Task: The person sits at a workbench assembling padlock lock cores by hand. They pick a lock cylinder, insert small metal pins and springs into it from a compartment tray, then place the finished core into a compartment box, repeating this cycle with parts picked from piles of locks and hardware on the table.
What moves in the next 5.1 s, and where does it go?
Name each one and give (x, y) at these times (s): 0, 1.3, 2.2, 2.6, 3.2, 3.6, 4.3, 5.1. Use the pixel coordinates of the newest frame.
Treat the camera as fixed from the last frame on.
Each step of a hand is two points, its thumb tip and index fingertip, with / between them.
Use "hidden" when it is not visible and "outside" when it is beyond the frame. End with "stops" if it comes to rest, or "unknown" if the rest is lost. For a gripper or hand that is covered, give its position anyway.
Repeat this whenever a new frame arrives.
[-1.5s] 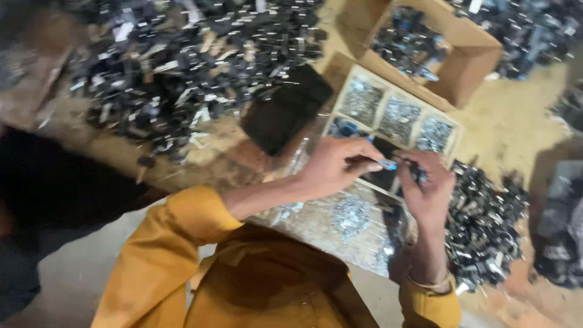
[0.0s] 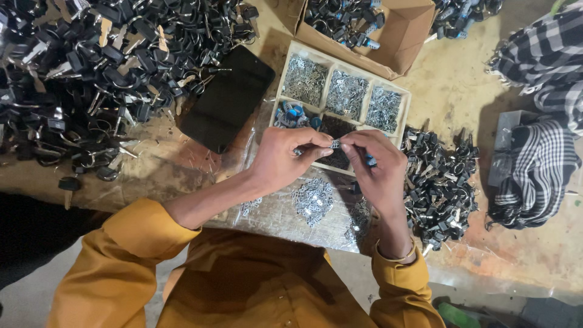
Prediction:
blue-capped lock cylinder: (334, 144) (309, 203) (308, 190) (308, 187) (300, 185) (303, 185) (298, 184) (294, 182)
left hand: (327, 151)/(329, 143) (302, 207)/(302, 200) (305, 193)/(304, 187) (304, 191)/(304, 186) (296, 189)/(296, 183) (299, 190)/(299, 184) (293, 189)/(294, 182) (290, 187)/(290, 180)
right hand: (345, 145)/(346, 138) (350, 181)/(354, 176) (329, 198)/(341, 187) (328, 197)/(330, 192) (304, 188)/(308, 182) (314, 190)/(316, 182) (305, 190)/(304, 182) (303, 185)/(307, 178)

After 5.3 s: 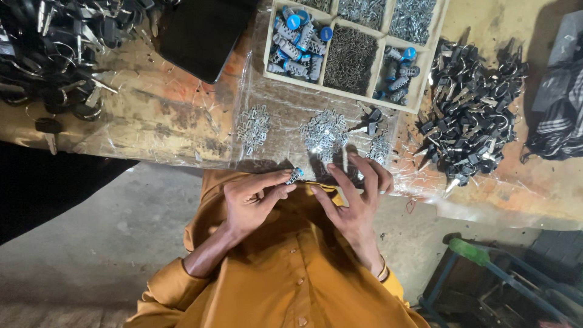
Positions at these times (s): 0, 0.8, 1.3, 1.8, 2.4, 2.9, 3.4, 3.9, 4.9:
blue-capped lock cylinder: (294, 176) (299, 176) (295, 177) (331, 198) (310, 183) (308, 184) (295, 187) (293, 185) (274, 182)
left hand: (287, 186)/(286, 173) (290, 185)/(291, 172) (284, 188)/(287, 179) (321, 206)/(325, 196) (299, 189)/(302, 182) (297, 190)/(300, 182) (289, 195)/(287, 183) (285, 194)/(283, 184) (271, 191)/(267, 180)
right hand: (313, 186)/(329, 168) (317, 186)/(321, 180) (303, 186)/(313, 176) (336, 210)/(336, 202) (347, 196)/(372, 179) (337, 197)/(341, 195) (302, 195)/(318, 185) (328, 198)/(348, 182) (294, 187)/(294, 184)

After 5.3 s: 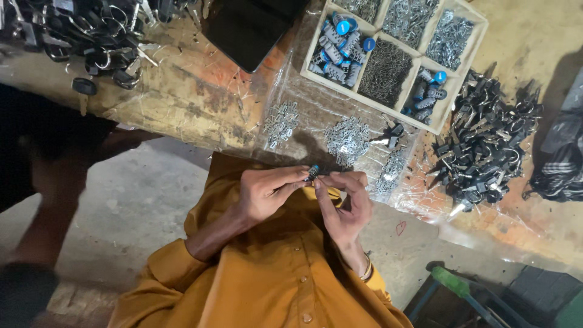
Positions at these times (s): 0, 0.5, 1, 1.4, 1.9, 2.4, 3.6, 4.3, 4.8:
blue-capped lock cylinder: (312, 172) (298, 168) (248, 156) (275, 157) (289, 158) hidden (325, 172) (324, 175) (334, 173)
black-headed keys on a ring: (393, 135) (393, 135) (393, 135) (393, 135) (393, 135) (393, 135) (335, 176) (326, 180) (329, 176)
left hand: (305, 179)/(306, 169) (293, 176)/(293, 166) (242, 163)/(237, 152) (269, 165)/(267, 153) (280, 168)/(282, 156) (295, 187)/(304, 177) (317, 169)/(324, 161) (321, 179)/(325, 166) (330, 181)/(327, 165)
right hand: (319, 183)/(335, 174) (303, 179)/(313, 174) (274, 165)/(278, 143) (302, 176)/(305, 170) (293, 169)/(302, 158) (303, 186)/(311, 173) (352, 180)/(360, 166) (346, 182)/(355, 172) (347, 180)/(351, 163)

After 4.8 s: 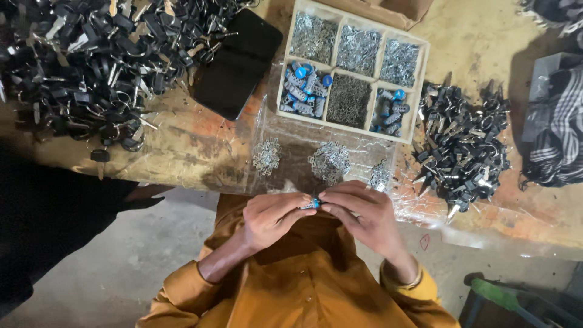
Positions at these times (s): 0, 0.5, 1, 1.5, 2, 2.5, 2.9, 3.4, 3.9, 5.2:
black-headed keys on a ring: hidden hidden hidden (437, 157) (466, 177) (395, 139) hidden hidden hidden hidden
blue-capped lock cylinder: hidden hidden hidden hidden hidden hidden (347, 79) (356, 63) (355, 64) (351, 68)
left hand: (311, 211)/(305, 199) (304, 214)/(296, 200) (307, 206)/(305, 192) (351, 129)/(351, 126) (383, 97)/(392, 90) (405, 91)/(414, 76) (349, 90)/(352, 71) (348, 71)/(351, 56) (352, 74)/(353, 56) (348, 76)/(349, 63)
right hand: (324, 208)/(323, 194) outside (436, 140)/(440, 134) (430, 171)/(440, 164) (449, 161)/(465, 175) (389, 146)/(400, 137) (368, 104)/(375, 94) (369, 75)/(370, 63) (368, 70)/(364, 61) (359, 75)/(355, 66)

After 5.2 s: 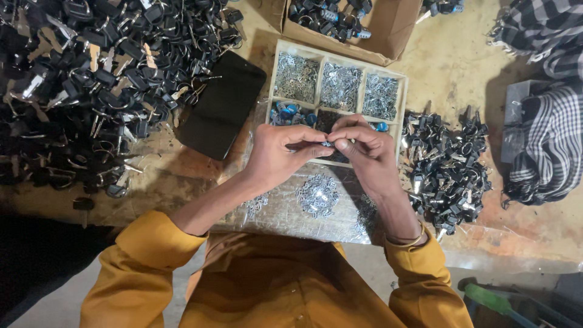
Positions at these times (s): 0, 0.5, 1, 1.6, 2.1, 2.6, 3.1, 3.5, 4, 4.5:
blue-capped lock cylinder: (327, 143) (324, 142) (322, 140) (320, 138) (320, 139) (319, 137) (326, 132) stops
left hand: (325, 151)/(325, 139) (325, 150)/(324, 137) (322, 151)/(319, 139) (320, 145)/(318, 132) (320, 146)/(318, 133) (318, 143)/(317, 131) (317, 143)/(319, 129) stops
right hand: (336, 146)/(331, 139) (330, 144)/(326, 137) (325, 145)/(320, 140) (328, 141)/(329, 132) (327, 143)/(328, 133) (328, 141)/(329, 135) (346, 120)/(350, 116) (342, 126)/(345, 124) stops

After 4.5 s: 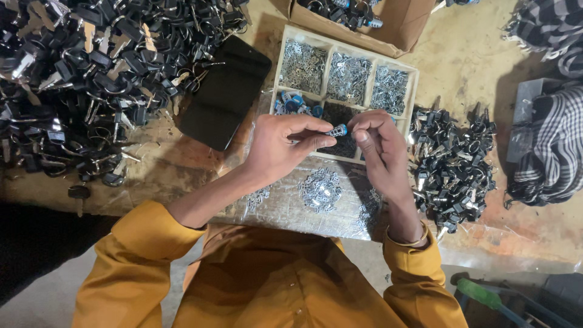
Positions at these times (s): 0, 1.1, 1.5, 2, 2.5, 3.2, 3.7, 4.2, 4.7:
right hand: (357, 132)/(357, 129) (350, 133)/(349, 123) (348, 134)/(347, 125) (349, 133)/(350, 123) (353, 129)/(355, 123) (357, 130)/(354, 120) (349, 135)/(346, 125) (346, 139)/(348, 129) (344, 136)/(344, 131)

